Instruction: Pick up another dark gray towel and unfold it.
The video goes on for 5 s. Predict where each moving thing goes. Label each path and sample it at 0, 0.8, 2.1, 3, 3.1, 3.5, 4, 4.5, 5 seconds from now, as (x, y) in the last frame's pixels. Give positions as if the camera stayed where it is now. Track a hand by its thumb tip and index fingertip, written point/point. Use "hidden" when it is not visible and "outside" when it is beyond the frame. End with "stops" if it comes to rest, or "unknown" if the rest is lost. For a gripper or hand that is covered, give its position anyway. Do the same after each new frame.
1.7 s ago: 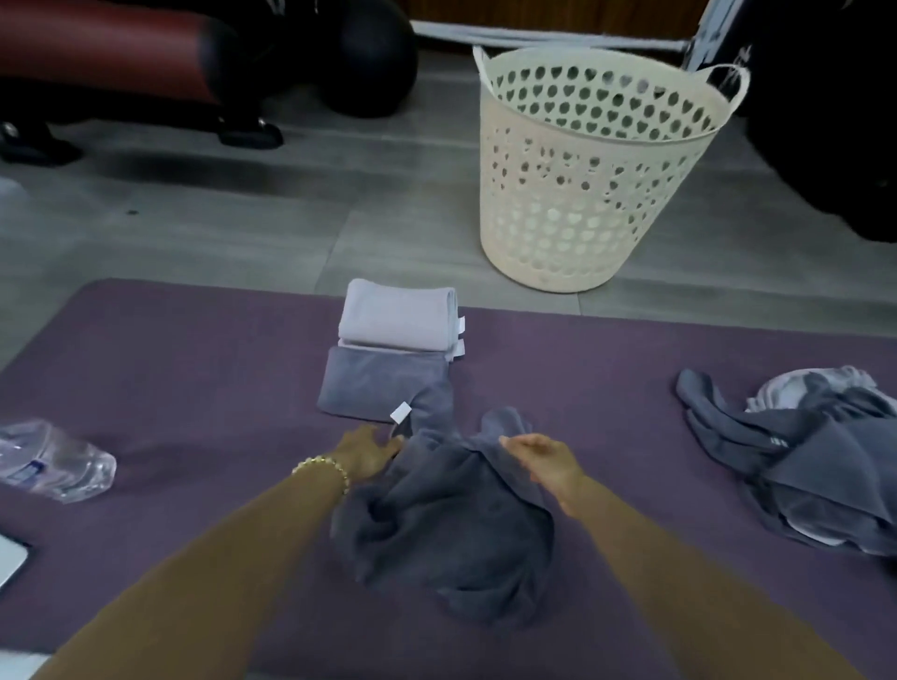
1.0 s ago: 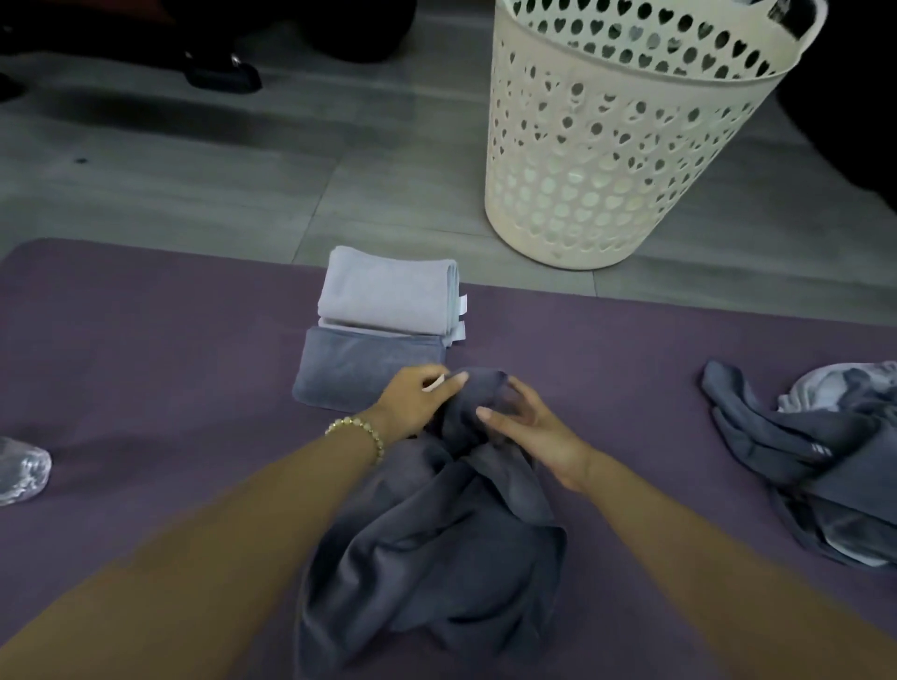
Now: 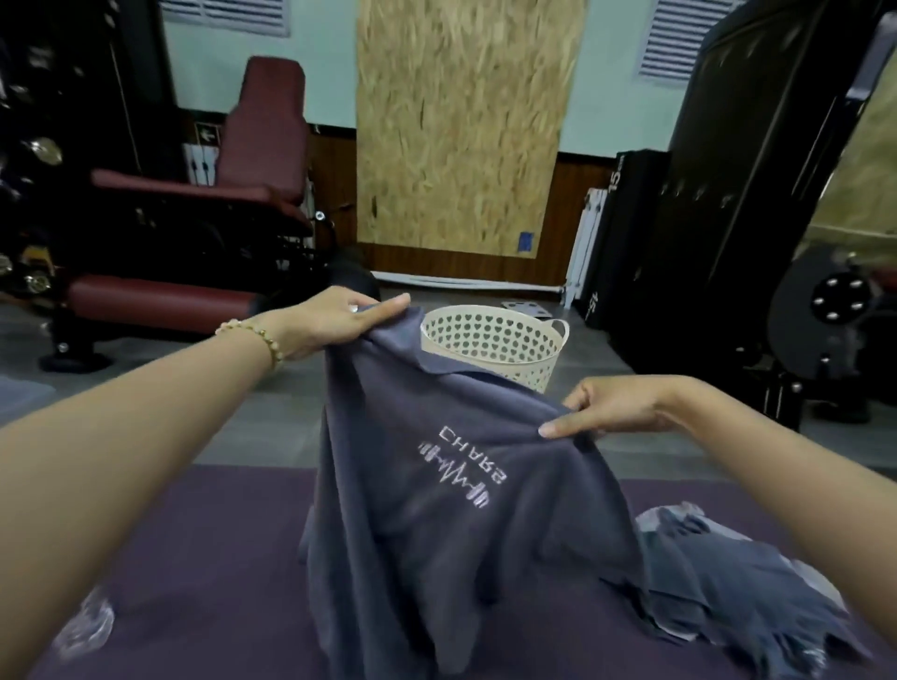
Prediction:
dark gray towel with white logo: (442, 512) (356, 282) (608, 534) (607, 630) (601, 630) (528, 610) (467, 618) (428, 626) (421, 619)
left hand: (418, 295)/(385, 333) outside/(268, 67) (613, 421)/(603, 438) (635, 519)/(614, 511) (627, 515)/(607, 512) (492, 501)/(477, 511) (312, 584)/(291, 587) (295, 570)/(274, 573) (293, 544)/(272, 556)
right hand: (536, 434)/(552, 451) (465, 68)/(454, 135) (680, 517)/(667, 538) (715, 623)/(726, 632) (709, 609)/(722, 612) (581, 527)/(586, 522) (399, 563)/(404, 557) (373, 581)/(378, 568) (363, 588)/(371, 576)

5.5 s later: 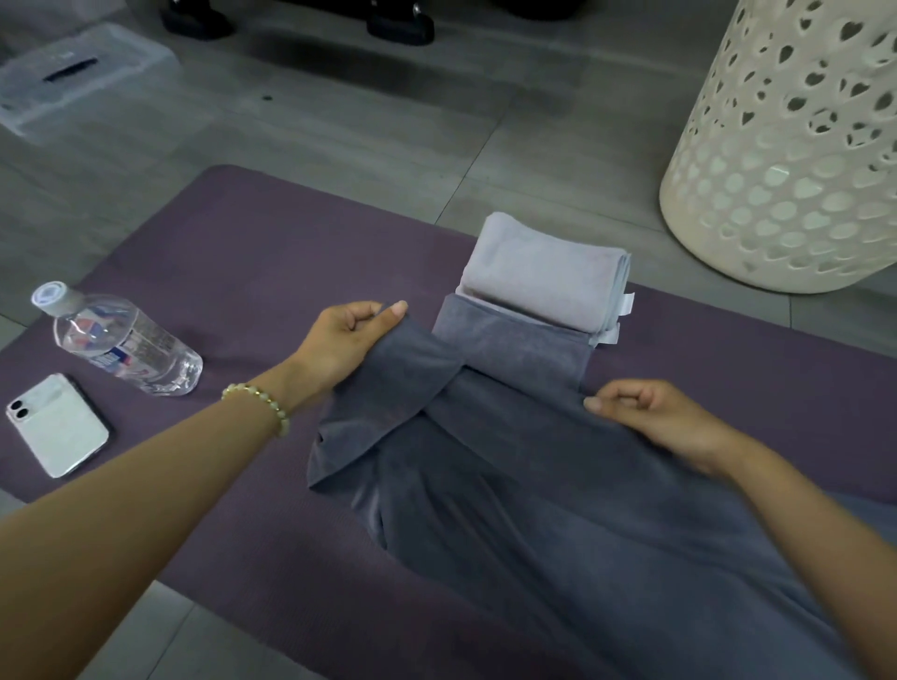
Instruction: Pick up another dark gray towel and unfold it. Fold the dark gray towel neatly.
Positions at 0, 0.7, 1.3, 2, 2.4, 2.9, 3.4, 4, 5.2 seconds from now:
dark gray towel with white logo: (617, 540) (627, 504) (636, 517) (612, 514) (607, 508) (628, 527) (726, 567) (748, 562) (585, 500)
left hand: (405, 302)/(399, 336) (377, 401)/(378, 424) (392, 503)/(381, 487) (346, 487)/(334, 501) (298, 511)/(276, 529) (494, 467)/(464, 430) (857, 586)/(830, 508) outside (785, 557)/(770, 577)
right hand: (584, 407)/(588, 420) (448, 496)/(450, 504) (434, 563)/(442, 549) (446, 554)/(459, 536) (432, 545)/(445, 517) (577, 524)/(589, 489) outside outside (849, 549)/(788, 562)

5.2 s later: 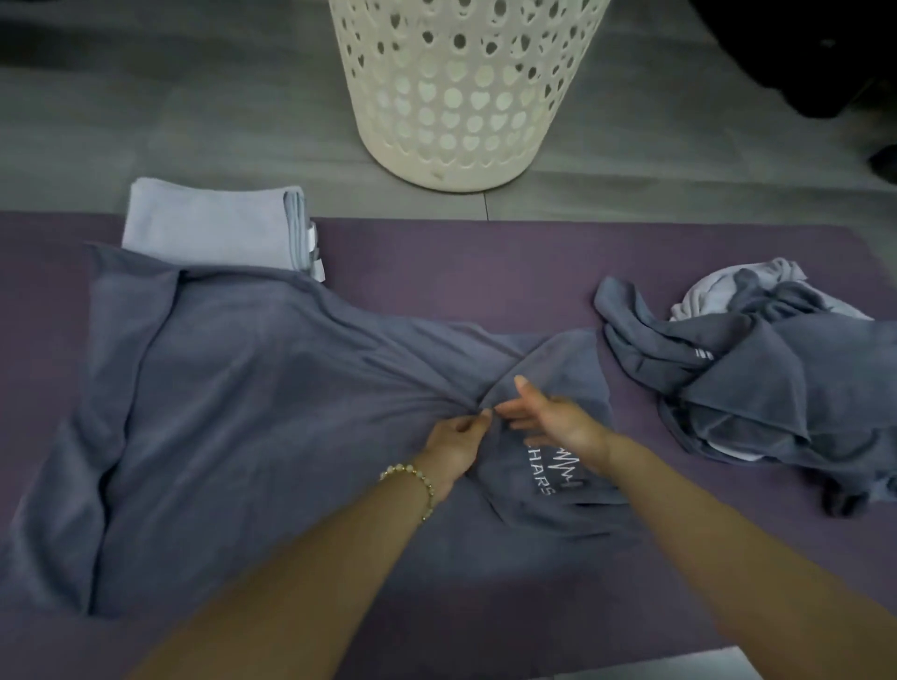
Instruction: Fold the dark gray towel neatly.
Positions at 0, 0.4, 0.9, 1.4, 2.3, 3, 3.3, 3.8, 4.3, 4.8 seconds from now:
dark gray towel with white logo: (336, 435) (337, 437) (314, 456) (146, 467) (200, 454) (218, 450) (215, 443) (202, 431) (221, 427) (214, 426)
left hand: (490, 407)/(494, 427) (496, 378)/(488, 406) (405, 353)/(399, 388) outside (27, 393)/(56, 392) (69, 421)/(78, 394) (63, 417)/(80, 381) (59, 401)/(61, 387) (64, 443)/(77, 452) (44, 483)/(59, 493)
right hand: (515, 380)/(494, 409) (521, 355)/(510, 362) (423, 334)/(402, 378) (54, 284)/(104, 380) (85, 302)/(90, 290) (53, 299)/(135, 318) (68, 271)/(83, 281) (41, 263)/(47, 266) (91, 255)/(104, 257) (105, 237)/(120, 251)

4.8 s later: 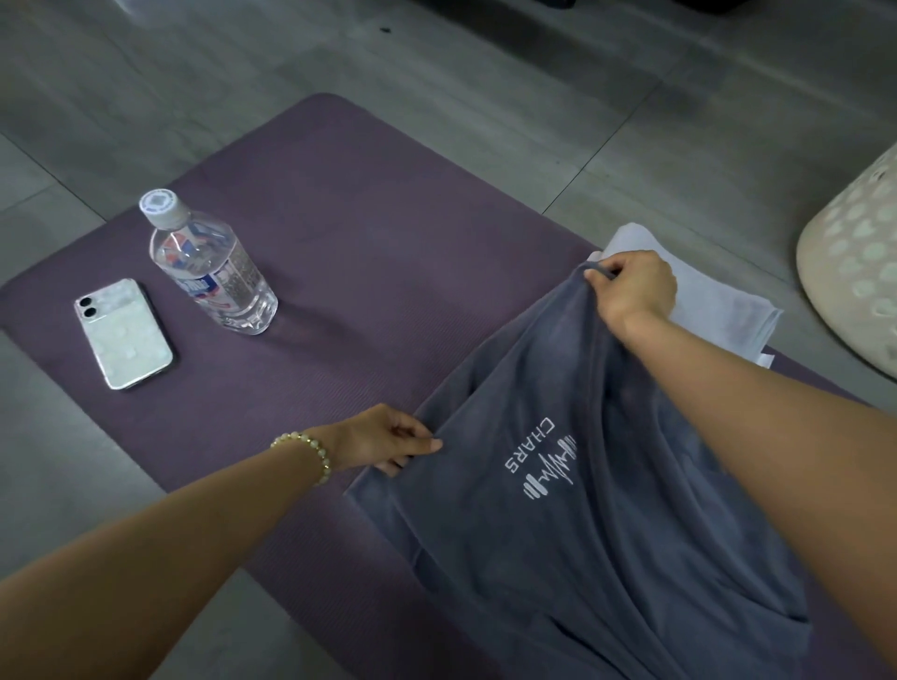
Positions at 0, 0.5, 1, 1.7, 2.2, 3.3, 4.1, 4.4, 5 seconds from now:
dark gray towel with white logo: (596, 498) (602, 506) (601, 511) (649, 500) outside hidden hidden outside outside
left hand: (444, 441)/(441, 452) (392, 466)/(386, 466) (389, 458)/(383, 453) (473, 374)/(459, 388) outside unknown
right hand: (592, 264)/(590, 279) (566, 282)/(572, 287) (564, 281)/(570, 290) (621, 262)/(626, 271) unknown

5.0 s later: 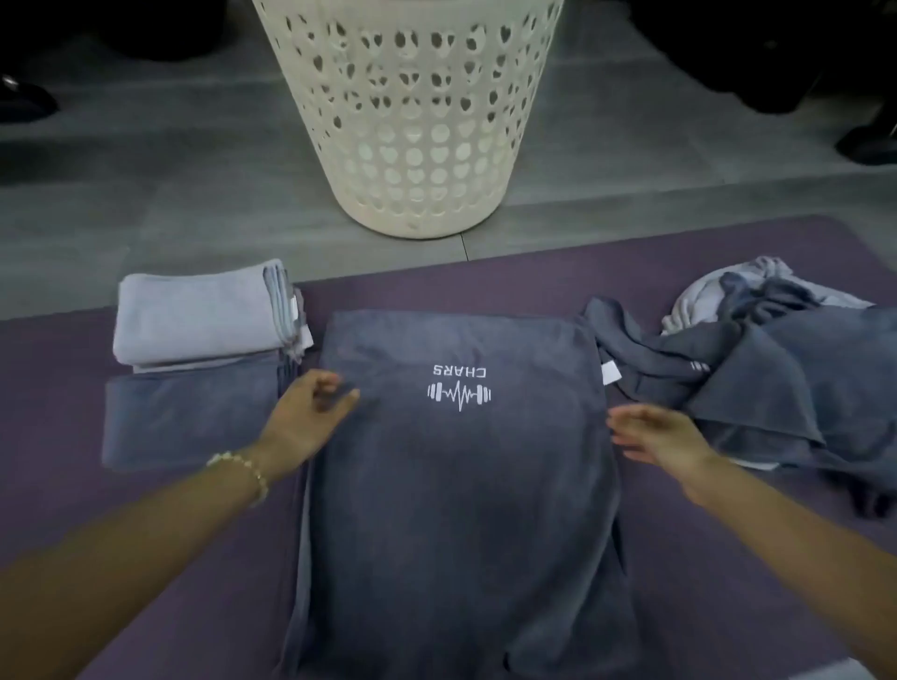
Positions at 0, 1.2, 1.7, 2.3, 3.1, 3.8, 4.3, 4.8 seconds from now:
dark gray towel with white logo: (460, 498) (463, 507) (460, 513) (464, 506) (454, 521) (457, 504) (456, 515) (458, 507)
left hand: (355, 395)/(340, 386) (276, 636)/(296, 604) (257, 615)/(289, 580) (282, 642)/(287, 640) (263, 625)/(252, 654) (282, 646)/(278, 629) (263, 617)/(257, 626) (268, 654)/(276, 598)
right hand: (610, 423)/(606, 416) (653, 641)/(651, 671) (667, 636)/outside (640, 643)/(643, 673) (665, 667)/(666, 664) (642, 644)/(657, 658) outside/(656, 663) (654, 665)/(669, 660)

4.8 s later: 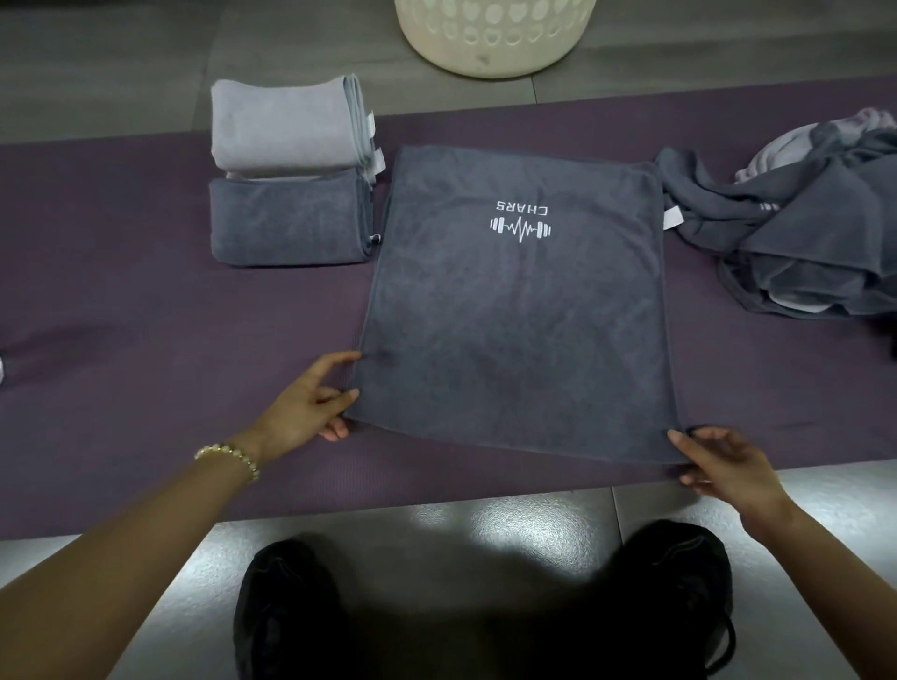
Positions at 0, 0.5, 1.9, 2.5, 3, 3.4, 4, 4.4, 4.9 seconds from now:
dark gray towel with white logo: (519, 301) (521, 267) (519, 344) (518, 341) (523, 292) (520, 290) (525, 282) (526, 330) (523, 329)
left hand: (360, 391)/(364, 356) (382, 315)/(361, 332) (362, 407)/(348, 397) (395, 372)/(381, 371) (398, 211)/(391, 215) (414, 226)/(399, 230) (383, 288)/(388, 300) (381, 340)/(386, 349) (392, 245)/(389, 253)
right hand: (672, 435)/(685, 435) (682, 332)/(673, 352) (661, 450)/(680, 447) (660, 412)/(673, 426) (684, 238)/(681, 247) (644, 256)/(649, 270) (658, 319)/(656, 335) (660, 377)/(658, 393) (668, 280)/(670, 285)

